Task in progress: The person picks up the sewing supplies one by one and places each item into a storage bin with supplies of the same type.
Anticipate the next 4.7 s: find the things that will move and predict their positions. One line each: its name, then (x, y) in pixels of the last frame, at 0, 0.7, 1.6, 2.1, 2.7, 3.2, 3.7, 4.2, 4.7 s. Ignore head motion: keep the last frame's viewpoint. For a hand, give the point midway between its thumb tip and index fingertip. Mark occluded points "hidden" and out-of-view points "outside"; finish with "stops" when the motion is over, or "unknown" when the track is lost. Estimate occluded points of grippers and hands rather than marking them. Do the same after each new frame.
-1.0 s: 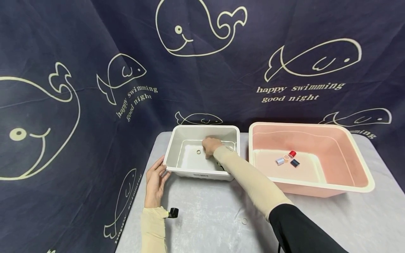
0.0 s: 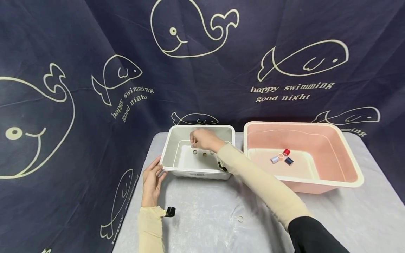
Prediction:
right hand: (196, 146) (198, 152) (210, 173) (213, 183) (219, 196) (228, 207) (233, 216) (239, 224) (244, 229)

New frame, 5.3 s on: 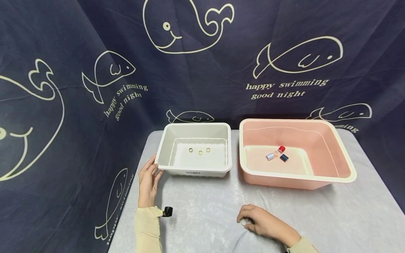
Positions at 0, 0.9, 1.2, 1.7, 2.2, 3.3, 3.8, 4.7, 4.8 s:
small metal ring: (243, 222) (226, 200) (218, 192) (209, 175) (201, 156) (190, 139) (192, 139) (193, 141) (193, 143)
right hand: (245, 226) (227, 203) (219, 195) (211, 178) (203, 157) (191, 142) (195, 143) stops

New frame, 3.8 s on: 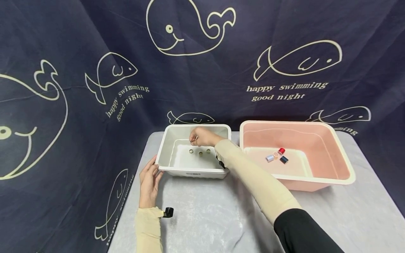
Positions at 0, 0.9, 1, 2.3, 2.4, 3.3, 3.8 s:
small metal ring: (193, 140) (194, 142) (194, 144) hidden hidden hidden (197, 151)
right hand: (196, 144) (197, 145) (198, 146) (199, 152) (199, 153) (194, 150) (187, 143)

